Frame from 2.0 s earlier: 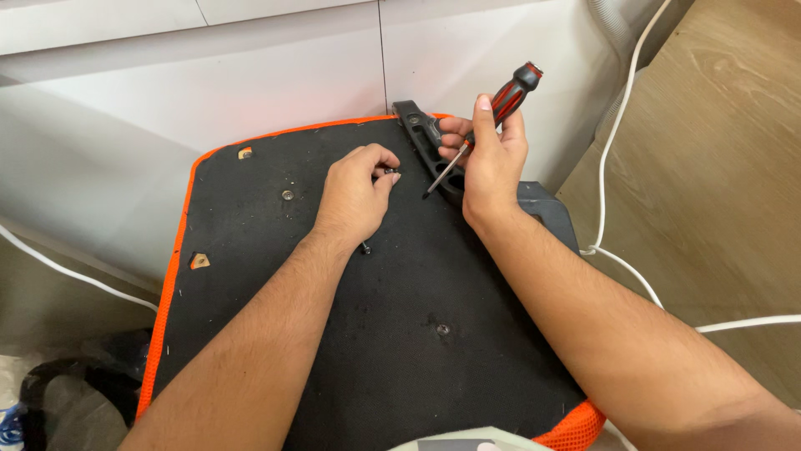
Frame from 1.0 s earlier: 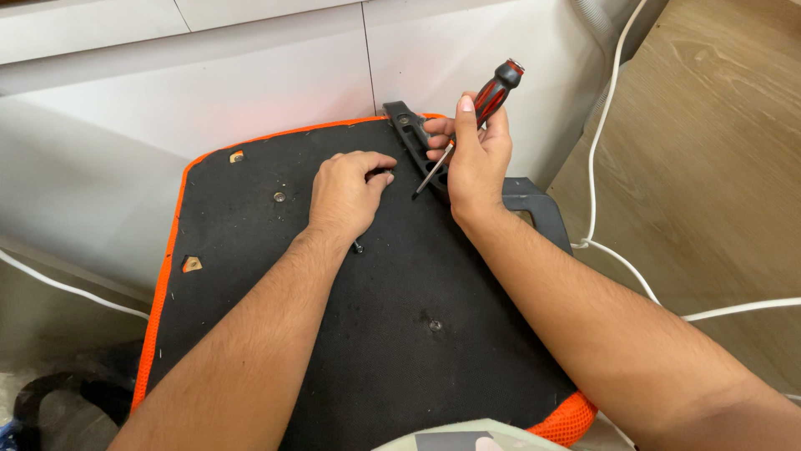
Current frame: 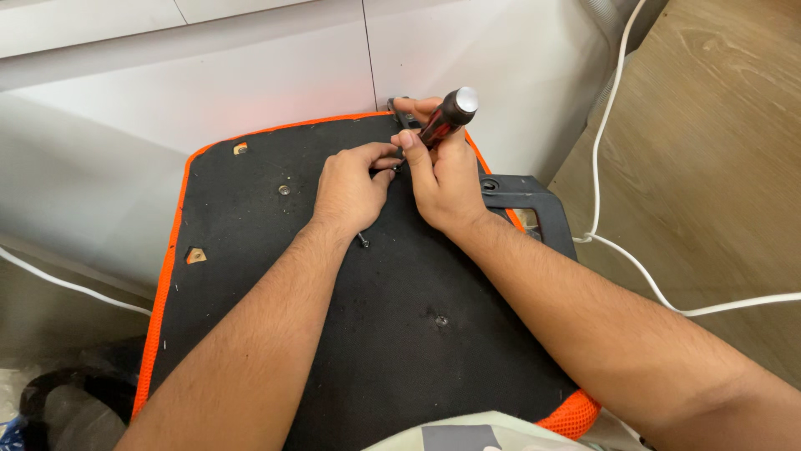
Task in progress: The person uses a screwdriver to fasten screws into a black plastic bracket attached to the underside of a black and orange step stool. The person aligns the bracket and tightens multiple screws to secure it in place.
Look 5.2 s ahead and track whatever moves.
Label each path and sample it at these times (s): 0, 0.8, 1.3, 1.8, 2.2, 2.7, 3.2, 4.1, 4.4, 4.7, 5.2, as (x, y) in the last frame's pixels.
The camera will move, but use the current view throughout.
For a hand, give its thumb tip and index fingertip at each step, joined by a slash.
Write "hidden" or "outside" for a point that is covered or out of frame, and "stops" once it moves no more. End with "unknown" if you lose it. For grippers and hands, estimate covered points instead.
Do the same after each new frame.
red and black screwdriver: (438, 127) (444, 124) (450, 113) (444, 93) (436, 86) (432, 97) (430, 95) (443, 103) (441, 96) (427, 96) (433, 98)
left hand: (392, 171)/(396, 150) (393, 177)/(398, 158) (400, 189)/(394, 158) (406, 196)/(396, 155) stops
right hand: (404, 134)/(417, 106) (404, 135)/(426, 102) (413, 134)/(431, 98) (406, 128)/(420, 109) (408, 130)/(418, 131) (405, 139)/(418, 138) (400, 136)/(407, 140) (405, 139)/(409, 146) stops

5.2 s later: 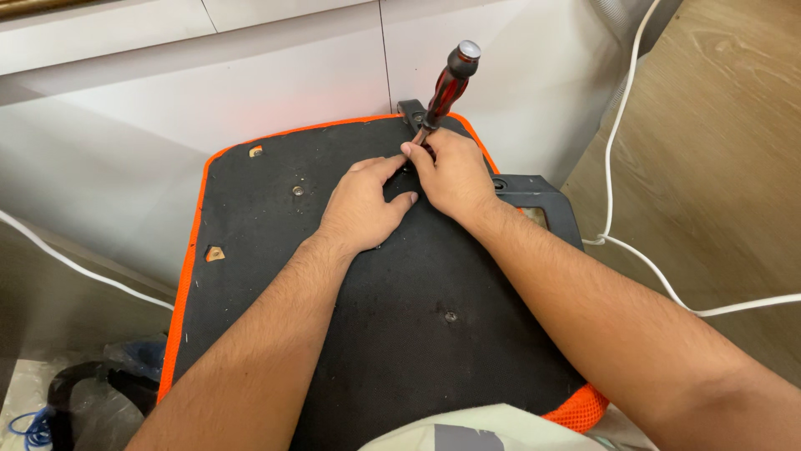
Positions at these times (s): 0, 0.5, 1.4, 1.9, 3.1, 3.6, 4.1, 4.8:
red and black screwdriver: (441, 104) (448, 110) (450, 109) (447, 101) (487, 111) (470, 111) (457, 114) (430, 95)
left hand: (413, 199)/(405, 160) (411, 199)/(408, 143) (415, 204)/(394, 136) (422, 214)/(394, 133) (412, 204)/(395, 146) (410, 204)/(393, 141) (411, 201)/(393, 150) (410, 203)/(400, 150)
right hand: (408, 147)/(417, 153) (409, 148)/(415, 155) (413, 145)/(417, 154) (409, 148)/(414, 152) (434, 127)/(430, 132) (422, 143)/(424, 151) (415, 149)/(421, 157) (402, 147)/(418, 153)

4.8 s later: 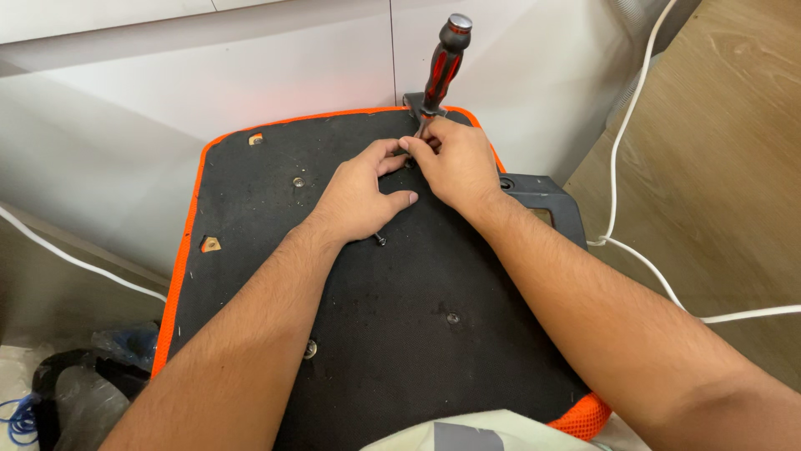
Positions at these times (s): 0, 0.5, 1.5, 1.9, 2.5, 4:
red and black screwdriver: (437, 88) (429, 88) (446, 98) (449, 102) (488, 100) (587, 47)
right hand: (406, 141)/(421, 147) (407, 143)/(422, 150) (409, 145)/(419, 154) (406, 146)/(413, 153) (432, 128)/(429, 145) (519, 87)/(530, 56)

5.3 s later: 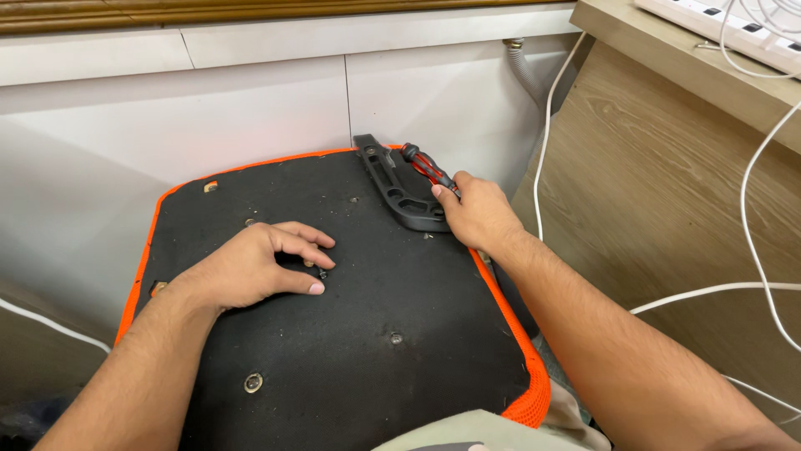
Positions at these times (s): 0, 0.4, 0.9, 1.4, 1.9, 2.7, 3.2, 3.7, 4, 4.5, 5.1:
red and black screwdriver: (436, 175) (435, 177) (431, 178) (431, 170) (428, 172) (446, 175) (448, 176) (446, 173) (452, 167) (450, 173) (458, 162)
small dark screw: (322, 273) (316, 251) (328, 238) (341, 225) (354, 211) (425, 210) (435, 212) stops
left hand: (323, 292)/(337, 267) (333, 259)/(329, 252) (338, 246)/(331, 242) (335, 234)/(326, 233) (355, 216)/(357, 204) (429, 210)/(429, 203) (431, 208)/(429, 203) (438, 225)/(436, 212) (436, 239)/(434, 215) (432, 241)/(426, 218) (431, 240)/(433, 212)
right hand: (437, 189)/(459, 201) (438, 189)/(459, 202) (433, 191)/(452, 205) (436, 185)/(456, 206) (431, 187)/(450, 207) (444, 189)/(463, 206) (448, 190)/(464, 206) (445, 189)/(463, 204) (451, 179)/(466, 206) (450, 188)/(466, 210) (451, 176)/(467, 190)

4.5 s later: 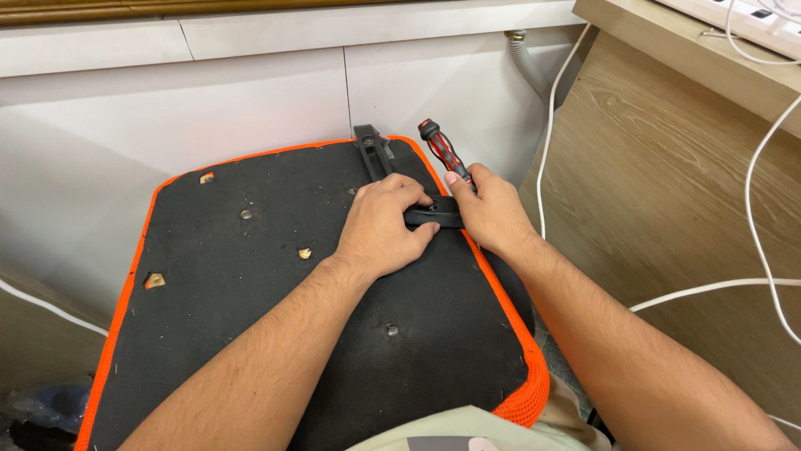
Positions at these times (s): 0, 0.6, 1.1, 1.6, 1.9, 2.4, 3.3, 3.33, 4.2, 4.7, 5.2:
red and black screwdriver: (451, 160) (459, 150) (464, 147) (460, 150) (478, 127) (458, 115) (449, 122) (449, 122) (445, 128) (449, 132) (421, 132)
left hand: (432, 229)/(426, 206) (431, 228)/(433, 199) (431, 231)/(427, 204) (430, 230)/(431, 206) (430, 230)/(429, 205) (429, 231)/(423, 195) (428, 228)/(428, 196) (428, 228)/(428, 196) (430, 229)/(428, 197) (426, 230)/(423, 192) (439, 242)/(437, 163)
right hand: (450, 175)/(467, 198) (451, 163)/(467, 178) (456, 163)/(471, 172) (454, 166)/(469, 175) (472, 142)/(474, 149) (442, 122)/(437, 118) (426, 136)/(432, 135) (425, 138)/(433, 136) (429, 169)/(437, 171) (426, 174)/(435, 178) (430, 181)/(426, 180)

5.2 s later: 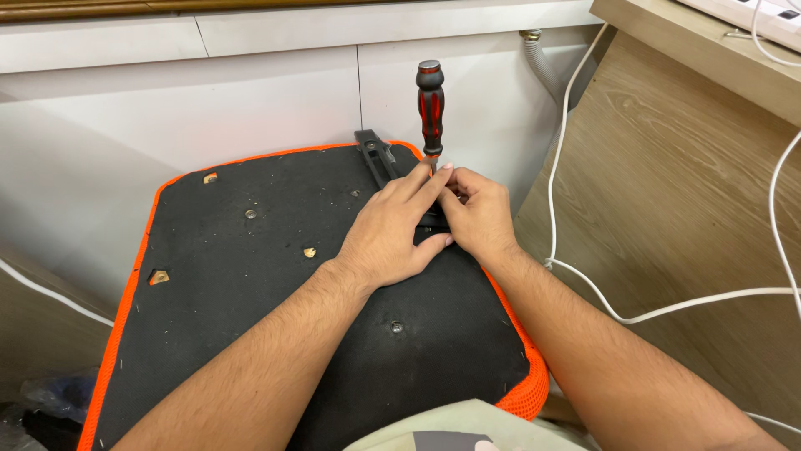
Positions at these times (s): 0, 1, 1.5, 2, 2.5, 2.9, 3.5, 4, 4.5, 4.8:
left hand: (448, 245)/(447, 166) (443, 245)/(444, 165) (444, 246)/(443, 163) (442, 242)/(444, 164) (439, 241)/(446, 161) (438, 238)/(445, 160) (438, 232)/(444, 199) (435, 233)/(435, 211) stops
right hand: (440, 184)/(436, 182) (438, 186)/(435, 184) (437, 189)/(437, 182) (438, 194)/(440, 194) (438, 195)/(440, 194) (463, 171)/(467, 145) (440, 55)/(422, 69) (425, 58)/(421, 86) (425, 42)/(415, 78) (419, 52)/(397, 79)

